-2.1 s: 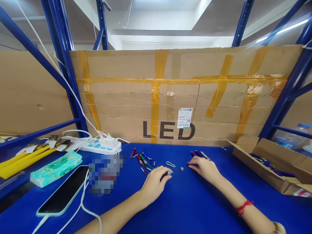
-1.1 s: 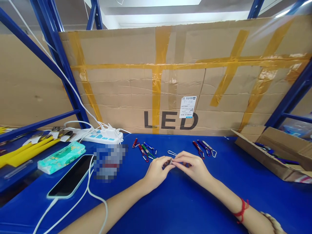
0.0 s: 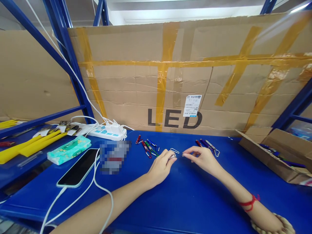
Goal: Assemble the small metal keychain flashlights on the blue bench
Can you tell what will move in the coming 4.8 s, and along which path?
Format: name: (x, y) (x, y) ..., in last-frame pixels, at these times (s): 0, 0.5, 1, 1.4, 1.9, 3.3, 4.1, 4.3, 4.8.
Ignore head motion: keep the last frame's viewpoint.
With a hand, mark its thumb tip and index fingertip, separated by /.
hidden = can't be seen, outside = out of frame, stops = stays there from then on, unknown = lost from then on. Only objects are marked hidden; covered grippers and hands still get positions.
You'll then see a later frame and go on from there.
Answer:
silver keychain flashlight body: (173, 156) (175, 159) (179, 170) (177, 166) (176, 159) stops
small metal flashlight end cap: (183, 155) (179, 158) (183, 171) (180, 166) (179, 159) stops
left hand: (174, 157)/(175, 160) (178, 160)/(178, 163) (178, 171)/(177, 173) (177, 166)/(176, 168) (176, 162)/(180, 158) (175, 163)/(179, 163) (175, 164)/(179, 163) (175, 165)/(180, 159) (175, 162)/(178, 161)
right hand: (183, 154)/(183, 155) (181, 158)/(180, 158) (181, 170)/(182, 172) (179, 166)/(180, 168) (177, 161)/(181, 165) (179, 161)/(178, 162) (178, 160)/(179, 163) (177, 161)/(179, 166) (177, 160)/(180, 165)

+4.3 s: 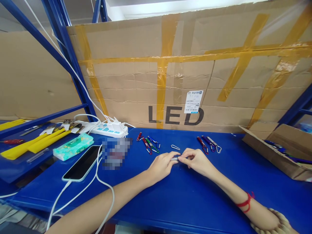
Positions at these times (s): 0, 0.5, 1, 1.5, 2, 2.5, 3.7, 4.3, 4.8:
silver keychain flashlight body: (175, 159) (174, 157) (173, 154) (174, 157) (176, 161) (176, 159) (177, 162) (177, 164) (177, 164)
left hand: (175, 161)/(180, 156) (175, 159)/(177, 157) (174, 156)/(175, 155) (175, 158)/(178, 158) (176, 162)/(178, 164) (177, 160)/(177, 163) (176, 164)/(177, 167) stops
right hand: (176, 157)/(179, 162) (177, 156)/(180, 161) (178, 154)/(179, 153) (178, 156)/(179, 156) (178, 161)/(180, 164) (177, 158)/(180, 163) (179, 161)/(181, 163) (177, 165)/(180, 166) (178, 163)/(181, 165)

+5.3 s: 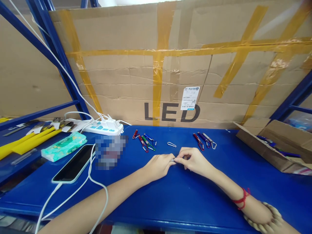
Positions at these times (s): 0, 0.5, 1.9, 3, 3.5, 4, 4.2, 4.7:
silver keychain flashlight body: (172, 160) (172, 158) (160, 151) (139, 133) (139, 132) (141, 135) (142, 135) (143, 132)
left hand: (173, 162)/(171, 164) (174, 159)/(173, 162) (164, 151)/(165, 153) (139, 129)/(135, 132) (139, 128)/(137, 131) (142, 128)/(141, 132) stops
right hand: (172, 160)/(179, 165) (172, 158)/(177, 161) (178, 150)/(176, 148) (177, 152)/(174, 151) stops

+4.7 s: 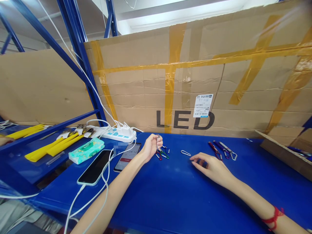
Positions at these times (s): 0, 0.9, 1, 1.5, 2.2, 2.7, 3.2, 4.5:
silver keychain flashlight body: (157, 139) (178, 162) (181, 163) (181, 174) (186, 174) (186, 168) stops
left hand: (158, 137)/(157, 140) (179, 158)/(176, 161) (181, 161)/(179, 165) (188, 170)/(187, 171) (189, 192)/(190, 177) (191, 168)/(188, 176) (189, 170)/(192, 170) (187, 170)/(189, 174)
right hand: (193, 162)/(190, 162) (191, 161)/(185, 155) (190, 162)/(183, 157) (188, 168)/(185, 167) (188, 168)/(192, 173) (190, 165)/(190, 164) (189, 169)/(192, 172) (189, 168)/(191, 169)

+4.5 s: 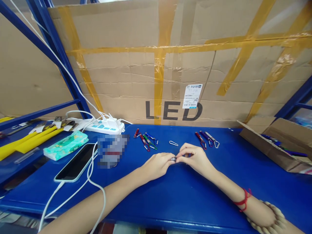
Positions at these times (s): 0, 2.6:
silver keychain flashlight body: (173, 159) (179, 174)
small metal flashlight end cap: (175, 159) (181, 170)
left hand: (173, 160)/(174, 164) (183, 173)/(175, 177)
right hand: (174, 158)/(176, 159) (181, 166)/(179, 172)

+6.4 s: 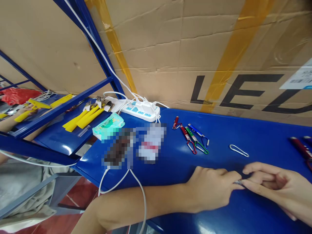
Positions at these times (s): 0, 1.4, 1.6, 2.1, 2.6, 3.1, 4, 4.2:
silver keychain flashlight body: (237, 183) (231, 177) (231, 177) (232, 175) (232, 171) (236, 176) (234, 178) (235, 178)
small metal flashlight end cap: hidden (238, 179) (237, 179) (238, 176) (245, 174) (249, 178) (245, 181) (244, 180)
left hand: (242, 188)/(234, 181) (232, 177)/(236, 182) (234, 179)/(237, 181) (236, 179)/(239, 176) (236, 172)/(237, 178) (238, 178)/(243, 183) (233, 179)/(243, 182) (233, 179)/(242, 182)

